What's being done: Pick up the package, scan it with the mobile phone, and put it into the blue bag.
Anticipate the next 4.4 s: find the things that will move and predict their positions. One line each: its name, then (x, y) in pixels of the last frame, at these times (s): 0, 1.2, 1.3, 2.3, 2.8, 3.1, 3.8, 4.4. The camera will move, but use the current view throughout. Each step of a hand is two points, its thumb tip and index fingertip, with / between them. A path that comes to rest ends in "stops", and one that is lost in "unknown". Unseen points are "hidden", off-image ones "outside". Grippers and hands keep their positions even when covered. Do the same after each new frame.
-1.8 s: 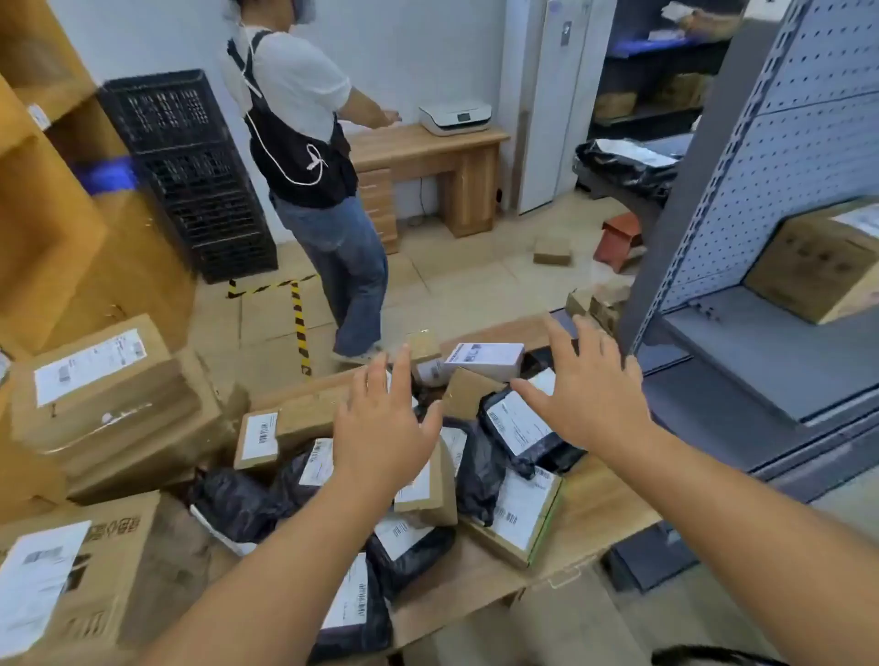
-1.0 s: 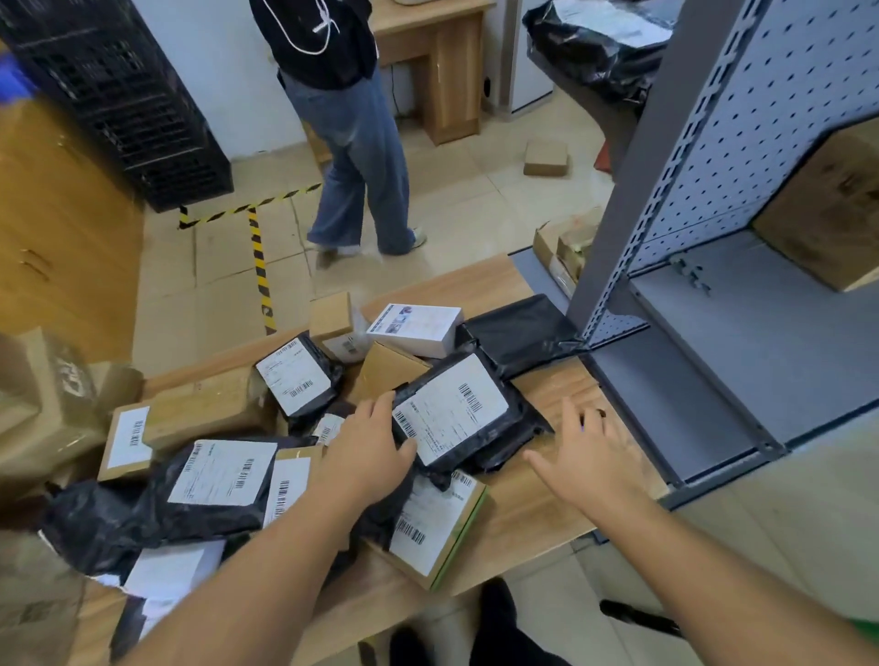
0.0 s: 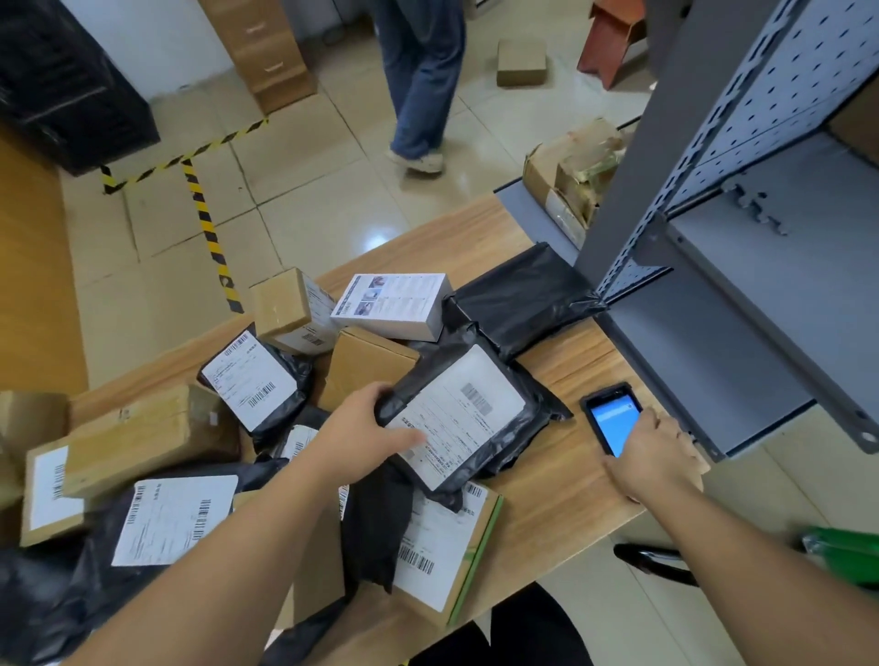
small black package with white label: (453, 415) (331, 405) (313, 407) (254, 419) (182, 463) (91, 555) outside hidden
black mobile phone: (617, 424) (470, 540) (441, 549) (353, 583) (276, 623) (260, 613) outside hidden
left hand: (424, 434)/(401, 388) (312, 450)/(287, 424) (300, 452)/(268, 428) (259, 463)/(236, 439) (207, 504)/(187, 480) (143, 583)/(133, 560) outside unknown
right hand: (600, 459)/(649, 415) (429, 556)/(491, 508) (386, 571)/(461, 511) (300, 593)/(394, 552) (248, 625)/(310, 634) (212, 652)/(305, 580) outside unknown

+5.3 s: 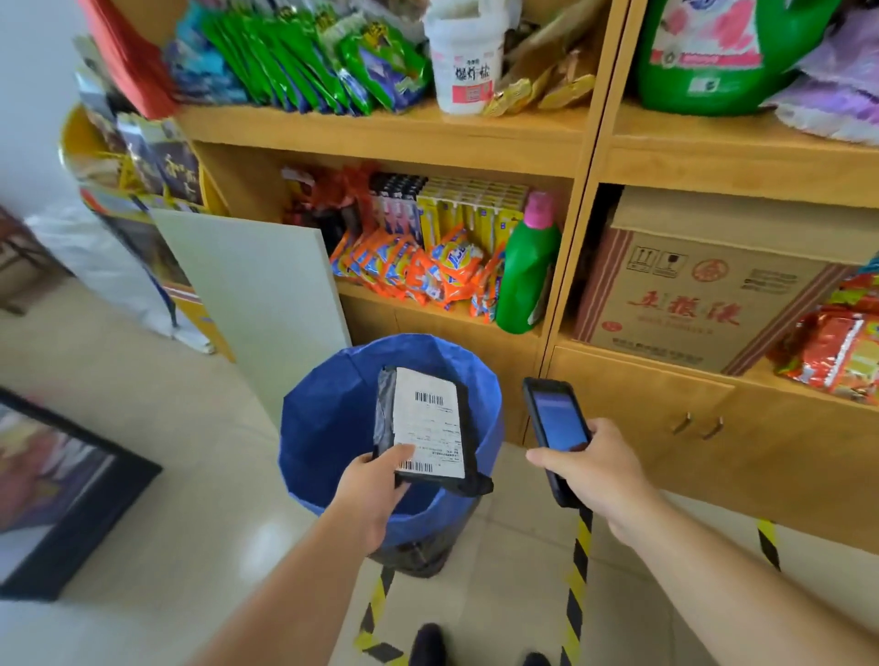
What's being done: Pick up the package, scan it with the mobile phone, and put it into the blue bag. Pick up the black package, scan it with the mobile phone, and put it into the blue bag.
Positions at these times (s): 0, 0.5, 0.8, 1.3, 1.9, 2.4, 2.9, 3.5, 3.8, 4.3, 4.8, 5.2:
small black package with white label: (426, 426) (359, 372) (367, 386) (367, 386) hidden hidden hidden hidden hidden hidden hidden hidden
black mobile phone: (560, 439) (478, 407) (465, 398) (507, 409) outside hidden hidden hidden hidden hidden hidden hidden
left hand: (410, 452)/(404, 456) (362, 413)/(356, 420) (356, 391)/(339, 393) (424, 363)/(413, 353) (688, 525)/(668, 481) outside unknown
right hand: (527, 449)/(569, 433) (445, 416)/(487, 409) (434, 407)/(475, 401) (474, 413)/(519, 412) outside unknown

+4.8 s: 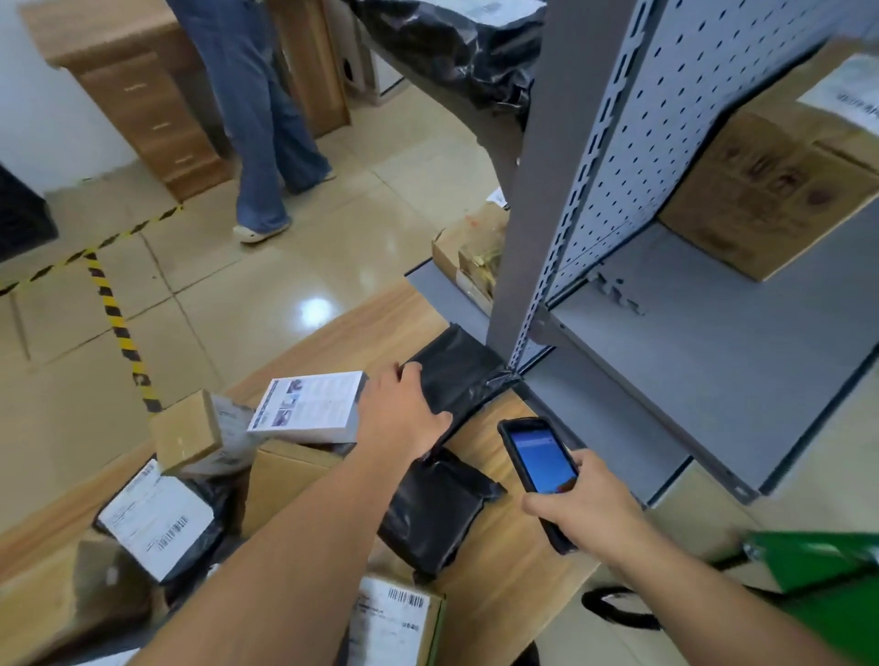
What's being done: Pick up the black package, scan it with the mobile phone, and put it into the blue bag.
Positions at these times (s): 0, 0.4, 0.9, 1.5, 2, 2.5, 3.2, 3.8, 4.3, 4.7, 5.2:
black mobile phone: (545, 479) (548, 476) (569, 480) (543, 615) outside outside outside outside outside hidden hidden
flat black plastic package: (455, 376) (457, 375) (441, 399) (299, 536) (152, 640) (100, 648) outside outside outside hidden hidden
left hand: (450, 410)/(416, 365) (456, 420)/(425, 367) (444, 419)/(399, 391) (283, 614)/(327, 592) outside outside outside outside unknown
right hand: (517, 506)/(553, 470) (520, 499)/(556, 467) (540, 508)/(573, 466) outside/(534, 584) outside outside outside outside outside unknown

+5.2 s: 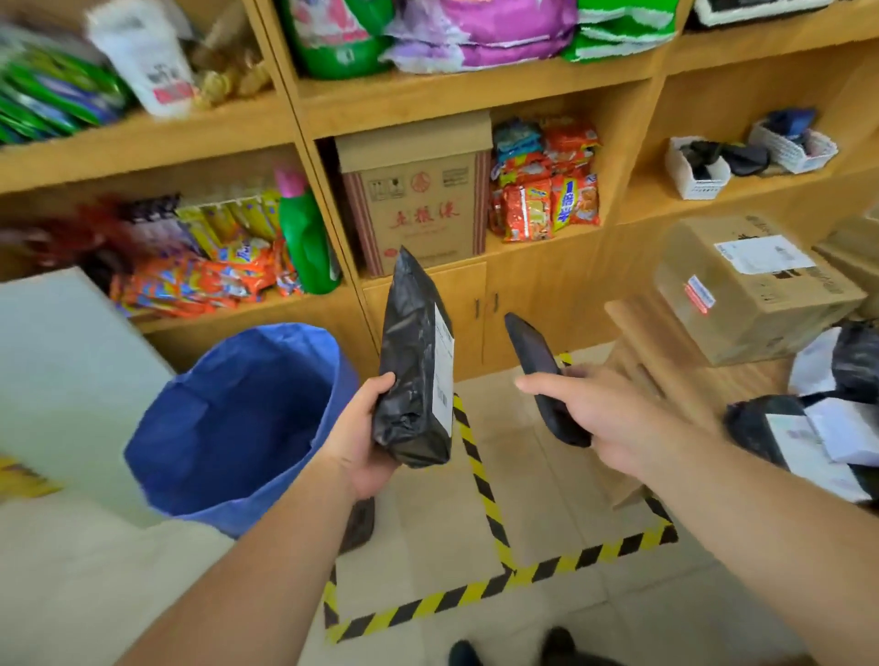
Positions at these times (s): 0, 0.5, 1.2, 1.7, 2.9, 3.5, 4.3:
black mobile phone: (545, 378) (395, 316) (308, 302) (285, 312) (331, 306) (542, 380) outside
flat black plastic package: (416, 364) (286, 330) (205, 355) (205, 371) (248, 400) hidden hidden
left hand: (401, 378)/(425, 382) (279, 352)/(303, 360) (207, 361)/(224, 385) (208, 364)/(213, 394) (267, 314)/(256, 323) (471, 323)/(458, 316) outside/(850, 460)
right hand: (512, 372)/(532, 385) (366, 320)/(391, 331) (280, 306)/(308, 312) (266, 318)/(285, 319) (310, 309)/(326, 314) (511, 365)/(535, 391) outside

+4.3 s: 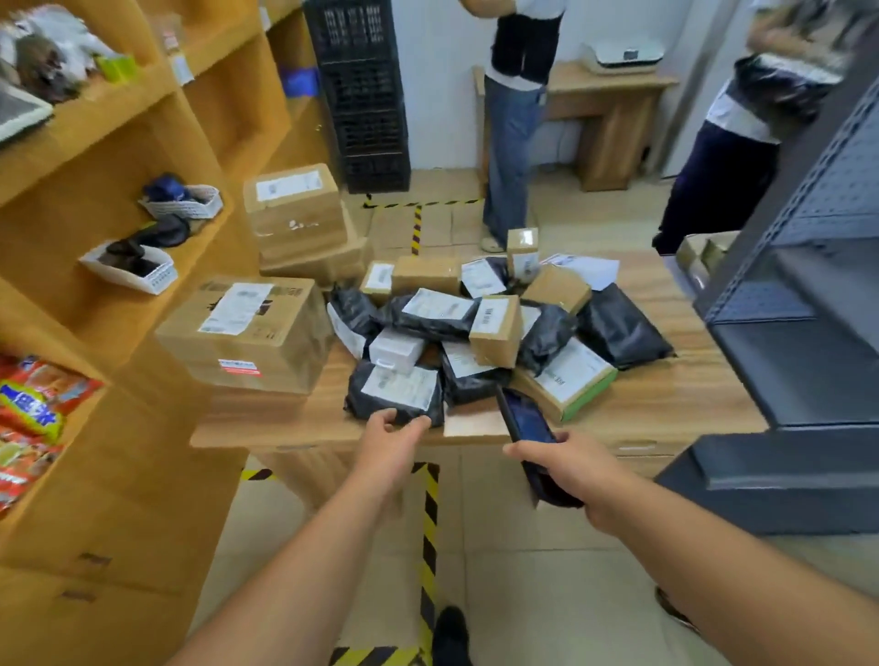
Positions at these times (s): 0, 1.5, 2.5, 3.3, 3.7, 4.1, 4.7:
black mobile phone: (537, 445) (737, 322) (726, 321) (720, 279) (701, 262) (697, 246) (696, 237)
long crinkled black plastic package: (621, 328) (621, 328) (622, 323) (629, 281) (610, 252) (602, 240) (592, 231)
left hand: (423, 409)/(394, 404) (644, 296)/(610, 299) (646, 324)/(598, 296) (635, 265)/(624, 267) (607, 244)/(621, 260) (591, 232)/(609, 237) (587, 220)/(599, 236)
right hand: (500, 445)/(531, 453) (711, 312)/(726, 332) (704, 313)/(718, 327) (697, 276)/(711, 289) (689, 252)/(690, 280) (691, 241)/(687, 263) (693, 230)/(680, 257)

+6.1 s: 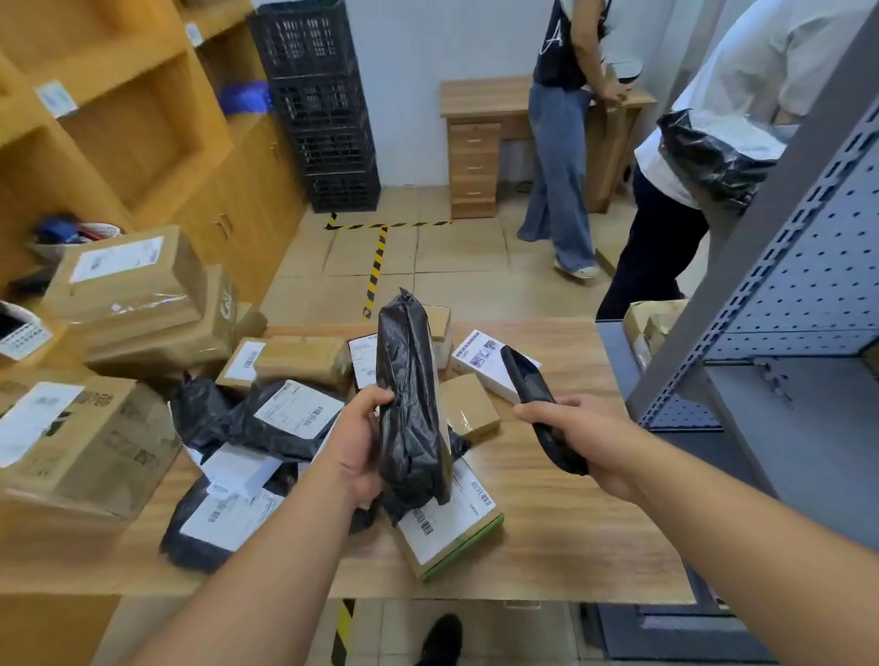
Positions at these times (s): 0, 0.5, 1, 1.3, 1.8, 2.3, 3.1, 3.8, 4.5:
black mobile phone: (543, 409) (380, 465) outside outside outside hidden hidden hidden outside
long crinkled black plastic package: (412, 401) (265, 498) outside outside hidden hidden hidden hidden hidden
left hand: (399, 399)/(431, 401) (225, 530)/(275, 504) outside outside unknown
right hand: (511, 407)/(532, 419) (332, 493)/(373, 471) outside outside unknown

